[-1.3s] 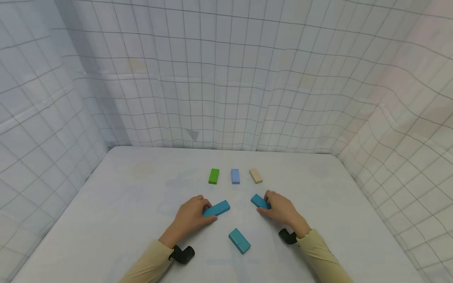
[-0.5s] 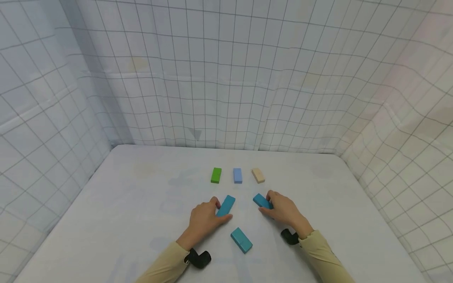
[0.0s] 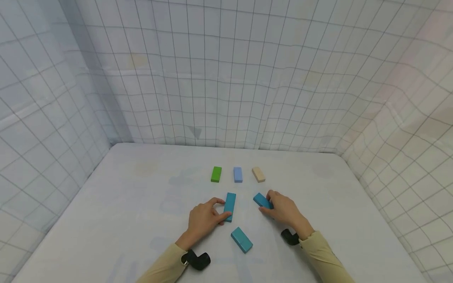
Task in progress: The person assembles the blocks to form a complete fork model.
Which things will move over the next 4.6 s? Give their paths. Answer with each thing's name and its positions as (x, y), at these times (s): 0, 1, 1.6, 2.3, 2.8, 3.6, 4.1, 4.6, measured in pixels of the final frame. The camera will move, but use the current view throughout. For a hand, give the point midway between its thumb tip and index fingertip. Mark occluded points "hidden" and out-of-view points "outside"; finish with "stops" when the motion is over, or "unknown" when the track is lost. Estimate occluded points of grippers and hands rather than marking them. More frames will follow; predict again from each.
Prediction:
long blue block: (264, 202) (261, 200) (247, 183) (239, 184) (238, 186) (234, 187) stops
left hand: (221, 209) (225, 212) (227, 214) stops
right hand: (256, 206) (255, 203) (242, 186) (235, 184) (233, 187) stops

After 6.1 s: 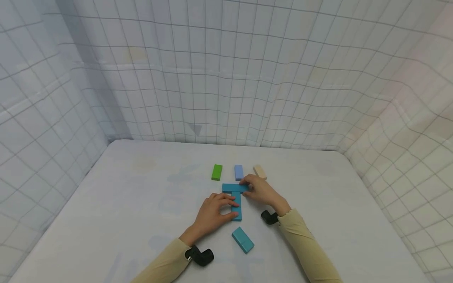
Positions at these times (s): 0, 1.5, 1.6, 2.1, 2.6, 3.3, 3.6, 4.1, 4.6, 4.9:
teal block: (243, 240) (243, 240) (243, 240) (244, 237) (253, 229) (259, 220) (260, 220) (261, 221) (250, 229) (250, 232)
right hand: (235, 189) (235, 225) (235, 230) (234, 239) (245, 230) (251, 220) (248, 217) (255, 221) (245, 229) (243, 232)

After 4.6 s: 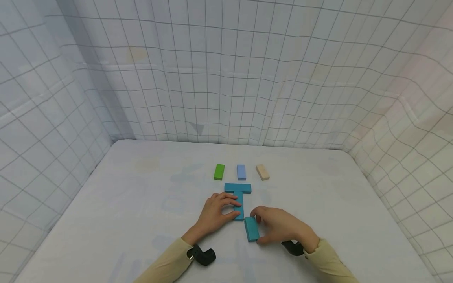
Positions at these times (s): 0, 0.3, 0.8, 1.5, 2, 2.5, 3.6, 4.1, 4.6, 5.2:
teal block: (252, 229) (252, 232) (247, 240) (242, 236) (240, 232) stops
right hand: (247, 229) (245, 232) (242, 240) (237, 237) (234, 235) stops

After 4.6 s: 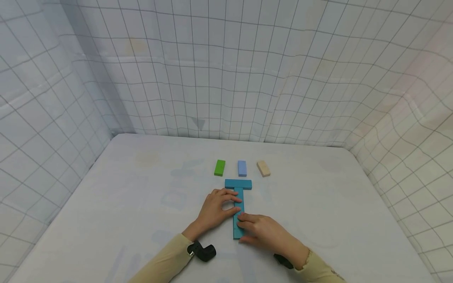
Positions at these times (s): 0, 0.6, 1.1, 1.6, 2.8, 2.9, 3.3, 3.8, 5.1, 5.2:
left hand: (233, 205) (231, 204) (232, 214) (235, 217) stops
right hand: (232, 233) (233, 234) (234, 233) (235, 233) (235, 233) (235, 233) (234, 233) (234, 232) (237, 219) (239, 210)

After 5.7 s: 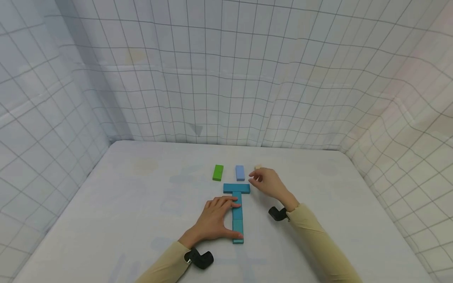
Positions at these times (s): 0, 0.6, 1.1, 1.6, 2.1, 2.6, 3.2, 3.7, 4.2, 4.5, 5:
small periwinkle block: (240, 173) (240, 173) (243, 174) (247, 175) stops
right hand: (242, 179) (231, 169) (235, 171) (238, 172) (244, 178) (243, 177) (244, 179) (243, 179) (245, 177) (248, 175) (251, 172)

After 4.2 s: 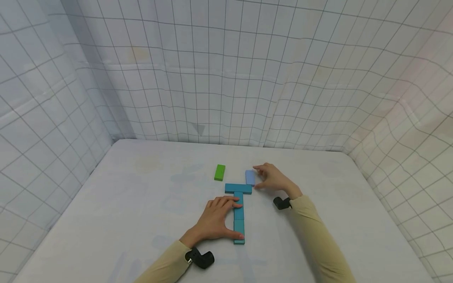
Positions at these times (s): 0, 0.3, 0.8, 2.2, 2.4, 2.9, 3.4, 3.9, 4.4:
small beige block: hidden (262, 173) (263, 172) (258, 166) (254, 164) (244, 164) (238, 168) (236, 173) (235, 174)
right hand: (247, 178) (250, 175) (253, 172) (250, 165) (246, 164) (236, 163) (229, 168) (227, 170) (226, 171)

